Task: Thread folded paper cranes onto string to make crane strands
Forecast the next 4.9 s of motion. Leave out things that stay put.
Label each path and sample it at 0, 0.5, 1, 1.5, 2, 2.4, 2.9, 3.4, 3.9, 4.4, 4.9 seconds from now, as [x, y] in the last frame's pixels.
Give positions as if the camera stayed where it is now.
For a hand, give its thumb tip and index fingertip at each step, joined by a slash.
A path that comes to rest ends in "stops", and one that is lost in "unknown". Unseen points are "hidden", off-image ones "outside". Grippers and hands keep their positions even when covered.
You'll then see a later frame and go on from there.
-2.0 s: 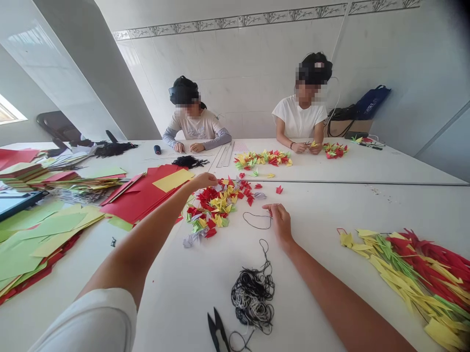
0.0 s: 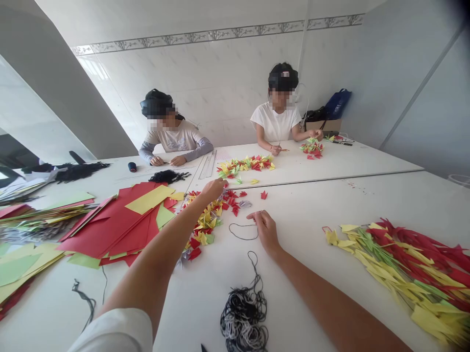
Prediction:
white paper cranes: [175, 264] [175, 264] [175, 264] [175, 264] [175, 264] [175, 264] [175, 264] [164, 262] [175, 260] [176, 259] [170, 244]
right hand: [257, 211]/[249, 218] [257, 211]/[248, 219] [256, 211]/[247, 218] [256, 211]/[247, 218] [256, 212]/[247, 219] [256, 212]/[247, 220] [255, 215]/[247, 223] [253, 217]/[246, 226] stops

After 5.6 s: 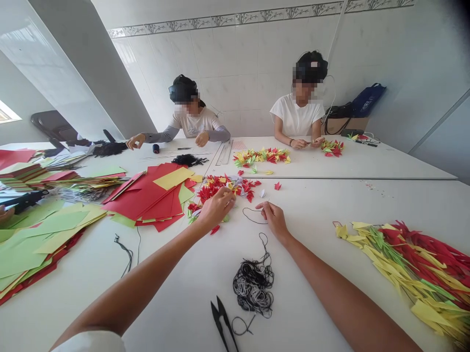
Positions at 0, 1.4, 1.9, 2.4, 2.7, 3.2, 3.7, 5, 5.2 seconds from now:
left hand: [233, 201]/[235, 199] [234, 186]/[227, 186] [216, 168]/[215, 164] [198, 189]/[197, 190] [202, 192]/[200, 192] [204, 184]/[205, 184] [207, 181]/[204, 184] [208, 200]/[208, 191] [203, 197]/[205, 189]
right hand: [264, 201]/[257, 210] [263, 201]/[256, 211] [261, 202]/[255, 211] [261, 202]/[254, 211] [261, 202]/[255, 212] [261, 202]/[254, 211] [260, 202]/[254, 211] [268, 198]/[260, 203] [266, 196]/[259, 201]

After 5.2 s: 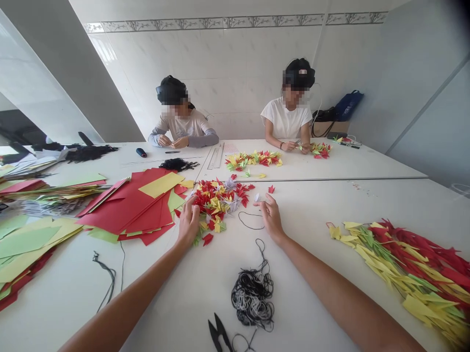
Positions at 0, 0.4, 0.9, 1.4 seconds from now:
red paper crane: [271, 190] [271, 190] [257, 188] hidden
left hand: [197, 205]/[198, 196] [186, 206]/[182, 199] [188, 206]/[192, 201] [187, 206]/[191, 201]
right hand: [262, 200]/[254, 206] [247, 198]/[244, 208] [259, 182]/[256, 192] [253, 196]/[247, 206]

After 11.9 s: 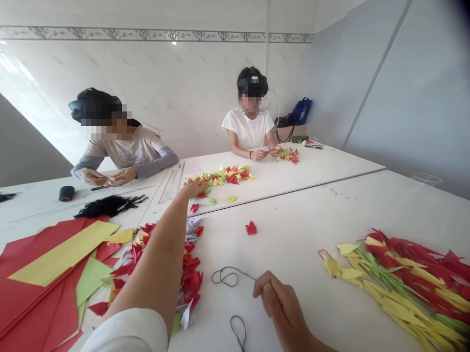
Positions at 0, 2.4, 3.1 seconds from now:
black thread with needle: [230, 276] [232, 279] [240, 278]
heap of yellow, green and red paper cranes: [220, 178] hidden [243, 247]
right hand: [266, 282]/[256, 302] [258, 292]/[248, 307] [278, 206]/[271, 214]

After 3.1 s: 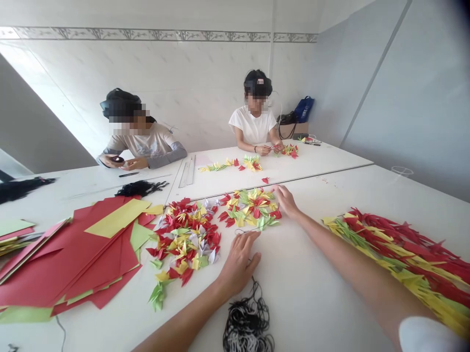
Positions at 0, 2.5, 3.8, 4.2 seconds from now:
black thread with needle: [248, 232] hidden [305, 283] [303, 281]
left hand: [257, 253]/[263, 235] [227, 206]/[228, 194] [243, 232]/[246, 215] [237, 233]/[242, 223]

